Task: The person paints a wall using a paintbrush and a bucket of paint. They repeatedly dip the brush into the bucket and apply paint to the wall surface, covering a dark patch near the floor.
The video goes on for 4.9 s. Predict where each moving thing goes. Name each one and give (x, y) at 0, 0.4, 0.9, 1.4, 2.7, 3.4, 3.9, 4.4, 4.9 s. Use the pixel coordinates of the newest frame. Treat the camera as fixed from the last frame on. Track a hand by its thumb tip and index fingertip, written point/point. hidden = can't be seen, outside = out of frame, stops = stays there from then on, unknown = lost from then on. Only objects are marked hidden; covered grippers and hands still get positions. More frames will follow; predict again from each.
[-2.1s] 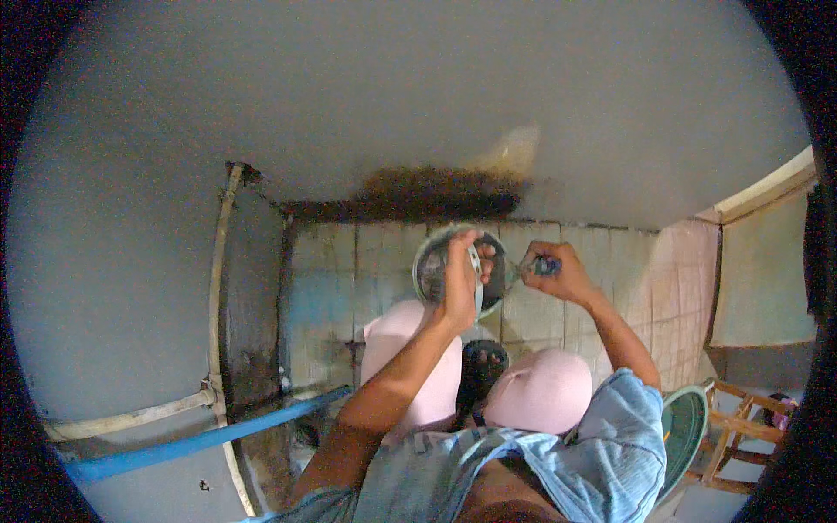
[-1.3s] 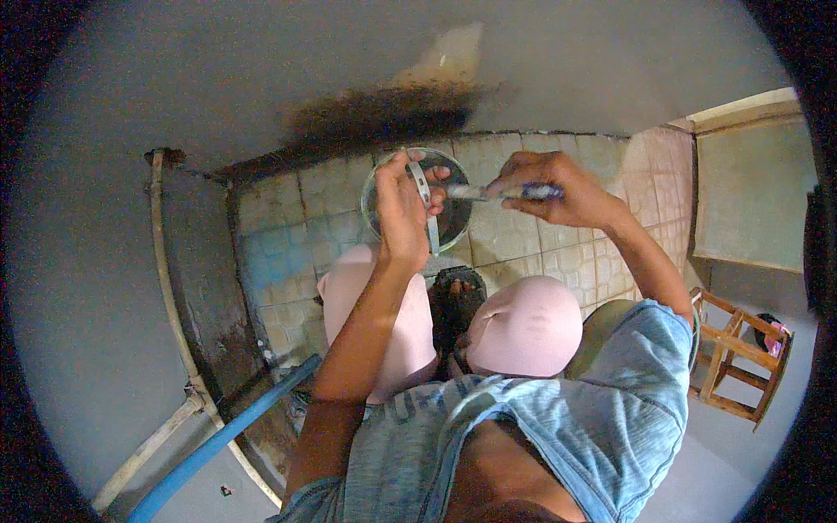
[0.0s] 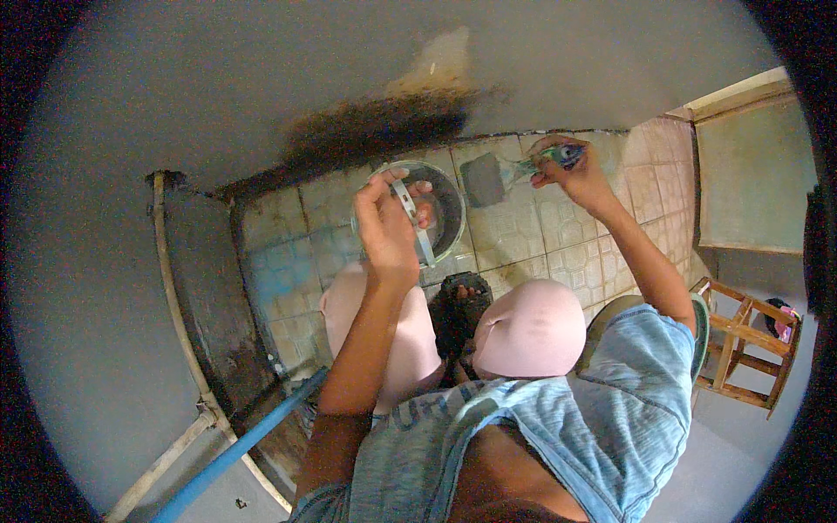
wide paintbrush with blue-green handle: (515, 170) (520, 166) (449, 178) (450, 171) (447, 158) (449, 167) (455, 146) (465, 142) (461, 171)
left hand: (365, 178)/(400, 174) (311, 215)/(367, 192) (266, 246)/(331, 208) (261, 239)/(323, 206) (265, 239)/(328, 210) (263, 237)/(329, 209) (267, 236)/(334, 204) (276, 234)/(342, 207) (281, 231)/(345, 202)
right hand: (539, 158)/(535, 150) (550, 183)/(539, 176) (445, 195)/(449, 192) (445, 185)/(449, 184) (436, 176)/(439, 170) (442, 192)/(446, 186) (445, 183)/(450, 174) (457, 174)/(460, 168) (457, 191)/(458, 188)

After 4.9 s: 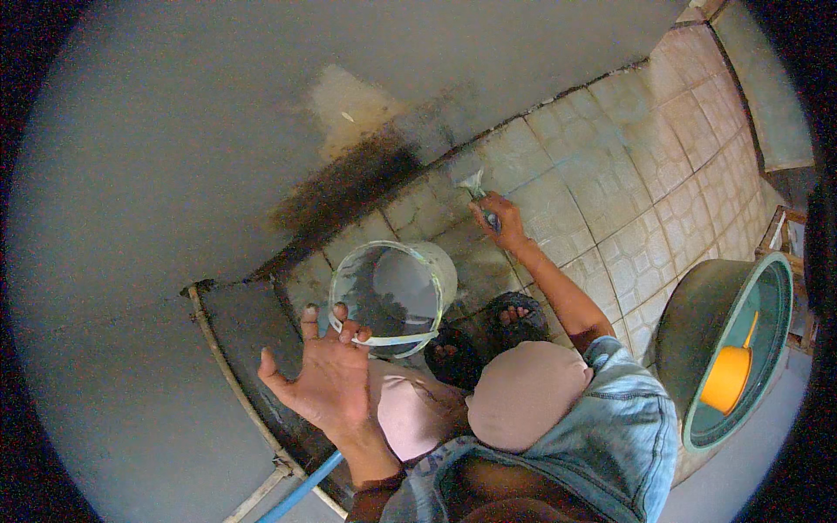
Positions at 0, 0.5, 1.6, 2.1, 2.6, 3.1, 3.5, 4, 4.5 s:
wide paintbrush with blue-green handle: (472, 184) (465, 169) (449, 154) (469, 165) (472, 174) (473, 143) (491, 167) (496, 136) (489, 117)
right hand: (474, 208)/(475, 204) (463, 186)/(467, 183) (454, 195)/(454, 187) (468, 184)/(469, 181) (473, 200)/(474, 195) (474, 184)/(475, 174) (491, 188)/(492, 180) (498, 173)/(497, 166) (497, 155)/(494, 148)

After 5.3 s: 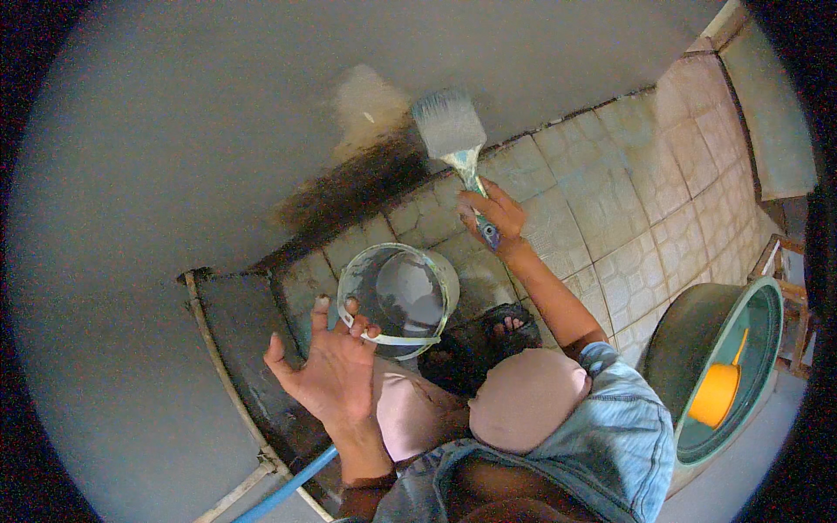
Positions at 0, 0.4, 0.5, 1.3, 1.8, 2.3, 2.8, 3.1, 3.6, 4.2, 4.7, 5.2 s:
white paint bucket with handle: (398, 298) (385, 302) (383, 306) (376, 317) (367, 326) (357, 332) (357, 331) (354, 331) (350, 330) (348, 334) (346, 336) (334, 339)
wide paintbrush with blue-green handle: (462, 161) (451, 175) (442, 164) (411, 154) (428, 185) (418, 171) (393, 148) (416, 191) (406, 181) (400, 185) (402, 168) (376, 163)
left hand: (269, 335)/(323, 299) (263, 341)/(314, 305) (264, 344)/(313, 308) (275, 345)/(319, 311) (281, 341)/(325, 311) (281, 338)/(322, 313) (284, 337)/(323, 313) (282, 337)/(323, 312) (282, 335)/(320, 309) (289, 330)/(325, 306) (288, 330)/(322, 309) (281, 337)/(314, 313)
right hand: (465, 200)/(466, 191) (451, 208)/(450, 194) (441, 205)/(440, 191) (414, 201)/(412, 191) (429, 208)/(427, 200) (426, 207)/(422, 201) (400, 198)/(396, 188) (419, 215)/(419, 211) (418, 215)/(411, 209) (459, 206)/(406, 196) (443, 209)/(404, 201) (420, 214)/(376, 203)

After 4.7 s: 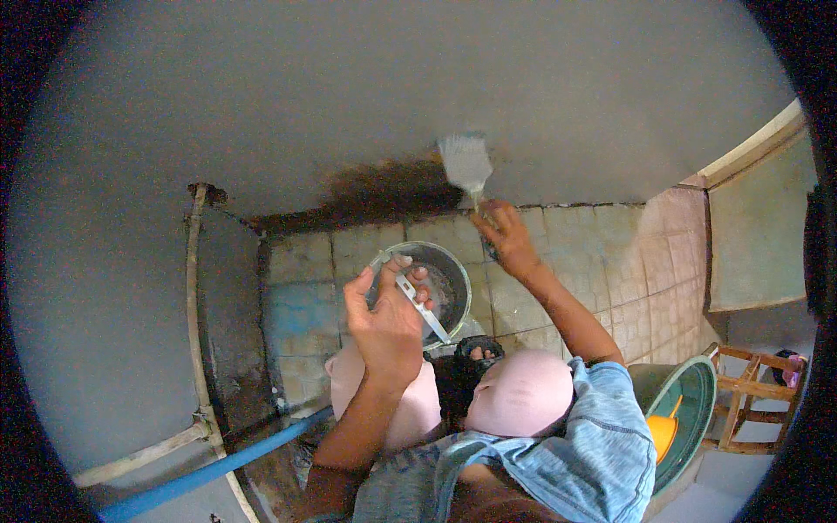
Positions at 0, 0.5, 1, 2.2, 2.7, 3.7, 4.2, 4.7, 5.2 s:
white paint bucket with handle: (421, 293) (413, 290) (417, 290) (420, 290) (420, 292) (398, 303) (393, 302) (385, 313) (403, 302)
wide paintbrush with blue-green handle: (473, 188) (475, 172) (480, 179) (506, 205) (509, 197) hidden hidden hidden (490, 271)
left hand: (357, 270)/(403, 261) (349, 273)/(398, 261) (354, 271)/(403, 258) (356, 270)/(404, 260) (357, 270)/(403, 260) (388, 260)/(419, 250) (389, 261)/(417, 250) (392, 259)/(423, 251) (364, 261)/(411, 252)
right hand: (488, 233)/(468, 213) (483, 225)/(466, 200) (495, 221)/(480, 197) (524, 237)/(508, 218) (521, 239)/(511, 222) (424, 300)/(412, 283) (424, 307)/(409, 291) (444, 297)/(437, 283) (511, 263)/(513, 258)

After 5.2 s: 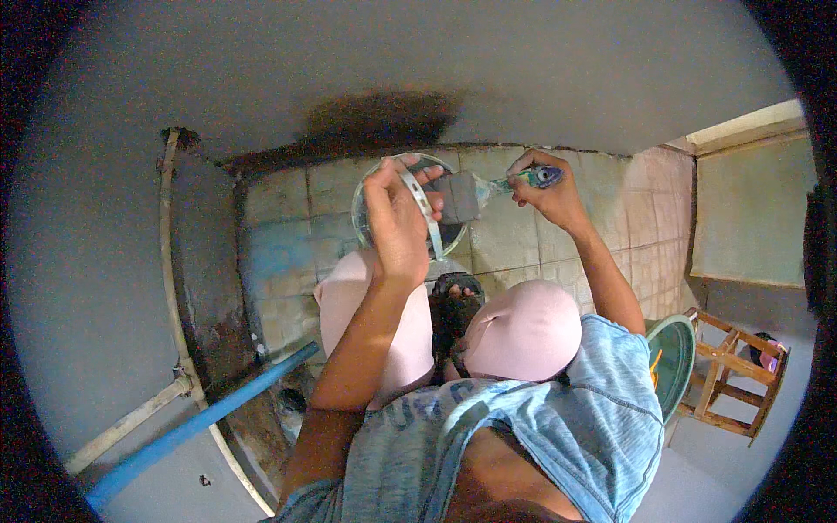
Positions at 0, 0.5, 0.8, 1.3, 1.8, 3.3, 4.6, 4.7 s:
white paint bucket with handle: (411, 208) (417, 207) (422, 207) (423, 205) (411, 200) (324, 224) (315, 237) (314, 240)
wide paintbrush with blue-green handle: (490, 190) (504, 187) (483, 223) (503, 196) (500, 196) (435, 165) stops
left hand: (374, 164)/(418, 161) (380, 161)/(419, 159) (384, 160)/(420, 161) (377, 162)/(414, 161) (320, 169)/(376, 153) (191, 262)/(227, 221) (188, 268)/(226, 226) (187, 271)/(225, 228)
right hand: (511, 183)/(513, 178) (534, 196)/(527, 186) (517, 241)/(494, 239) (533, 206)/(530, 198) (538, 196)/(526, 190) (429, 177)/(435, 172) (423, 174)/(428, 169) (422, 175)/(427, 169)

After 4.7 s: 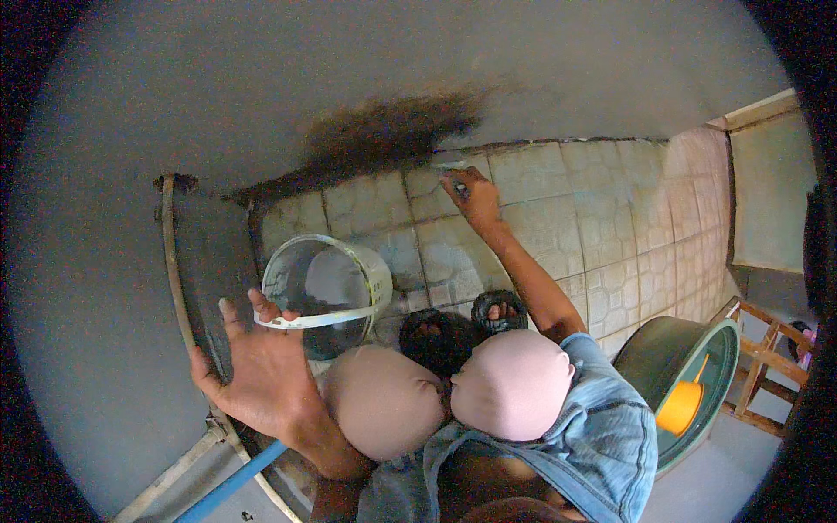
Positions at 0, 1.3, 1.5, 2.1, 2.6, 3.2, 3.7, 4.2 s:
white paint bucket with handle: (327, 293) (339, 290) (340, 290) (349, 286) (345, 285) (352, 283) stops
wide paintbrush with blue-green handle: (452, 167) (475, 162) (478, 173) (480, 163) (488, 163) (502, 156) (515, 151) (513, 155)
left hand: (189, 350)/(222, 293) (192, 340)/(227, 287) (190, 343)/(225, 290) (193, 343)/(228, 289) (195, 334)/(231, 283) (194, 338)/(231, 283) (192, 334)/(229, 280) (187, 330)/(228, 278)
right hand: (445, 180)/(451, 173) (470, 178)/(473, 169) (471, 189)/(476, 181) (475, 184)/(478, 176) (486, 178)/(488, 171) (501, 172)/(504, 162) (514, 166)/(516, 159) (511, 168)/(514, 163)

